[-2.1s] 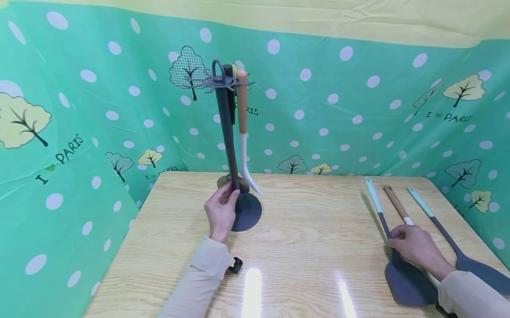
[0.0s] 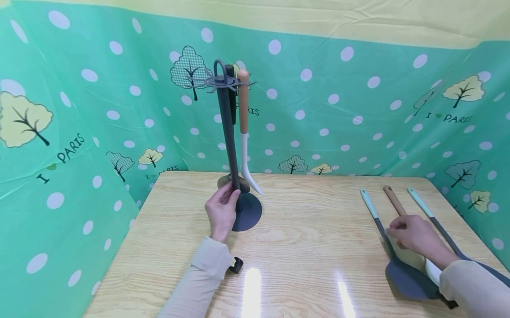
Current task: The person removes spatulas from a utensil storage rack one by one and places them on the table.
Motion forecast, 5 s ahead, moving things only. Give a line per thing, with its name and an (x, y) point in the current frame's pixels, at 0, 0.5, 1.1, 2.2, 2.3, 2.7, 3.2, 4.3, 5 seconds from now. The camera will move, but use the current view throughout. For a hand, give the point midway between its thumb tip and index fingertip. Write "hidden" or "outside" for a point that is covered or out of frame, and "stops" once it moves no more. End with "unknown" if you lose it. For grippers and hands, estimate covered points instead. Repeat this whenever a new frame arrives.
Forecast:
right hand: (389, 234) (370, 225) (336, 219) (292, 198) (288, 196) (271, 185) (255, 169) (240, 159) (245, 162)

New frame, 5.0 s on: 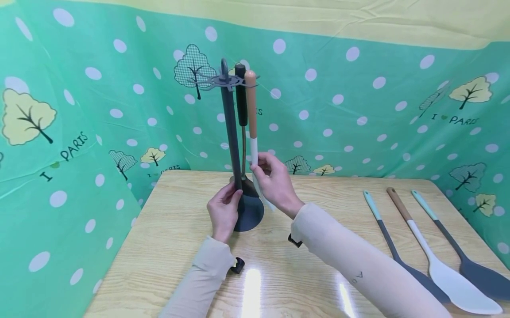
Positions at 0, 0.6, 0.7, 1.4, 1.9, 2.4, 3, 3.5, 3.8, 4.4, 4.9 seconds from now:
white spatula with wooden handle: (254, 145) (256, 148) (256, 148) (258, 150) (263, 149) (272, 150) (286, 158) (296, 163) (304, 168) (320, 178) (336, 188)
right hand: (248, 162) (251, 164) (251, 164) (252, 167) (256, 166) (264, 167) (280, 173) (290, 175) (299, 179) (315, 188) (331, 194)

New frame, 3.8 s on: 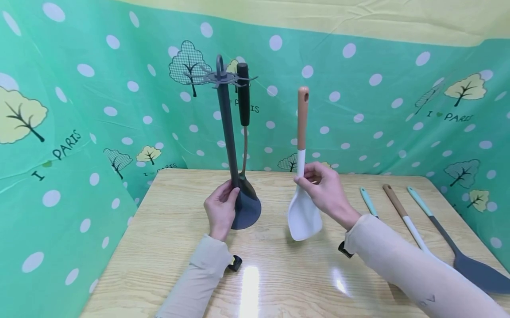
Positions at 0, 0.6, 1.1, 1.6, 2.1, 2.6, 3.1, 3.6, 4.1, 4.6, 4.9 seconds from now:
white spatula with wooden handle: (301, 165) (316, 175) (332, 185) (346, 196) (355, 207) (359, 218) (360, 226) (359, 234) (359, 236) stops
right hand: (296, 177) (312, 185) (327, 192) (343, 200) (352, 211) (357, 221) (358, 230) (359, 240) (359, 242) stops

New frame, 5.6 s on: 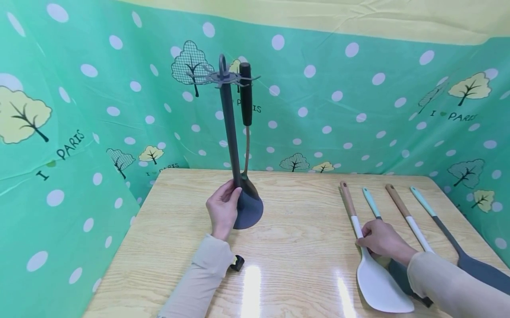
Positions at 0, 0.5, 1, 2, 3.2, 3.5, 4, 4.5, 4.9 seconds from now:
white spatula with wooden handle: (360, 239) (360, 239) (351, 218) stops
right hand: (360, 246) (360, 246) (363, 239) (351, 220) (314, 208) (304, 201) (290, 193) (275, 179) (260, 172)

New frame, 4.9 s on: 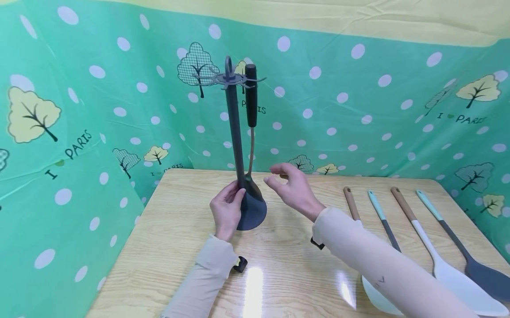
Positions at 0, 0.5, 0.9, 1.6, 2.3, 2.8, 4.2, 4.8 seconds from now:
metal spatula with black handle: (253, 136) (253, 136) (252, 136) (257, 140) (263, 144) (266, 148) (271, 148) (289, 148)
right hand: (264, 173) (253, 158) (246, 156) (250, 162) (256, 169) (258, 171) (264, 175) (280, 175)

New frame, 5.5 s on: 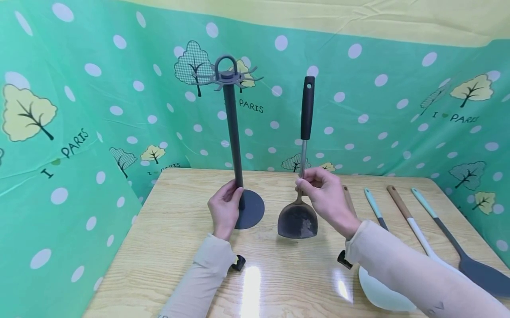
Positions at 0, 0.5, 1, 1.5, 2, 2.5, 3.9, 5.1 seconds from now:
metal spatula with black handle: (304, 157) (312, 170) (321, 184) (325, 198) (327, 211) (326, 221) (323, 229) (322, 235)
right hand: (295, 181) (305, 189) (314, 199) (320, 209) (323, 218) (323, 226) (320, 234) (320, 236)

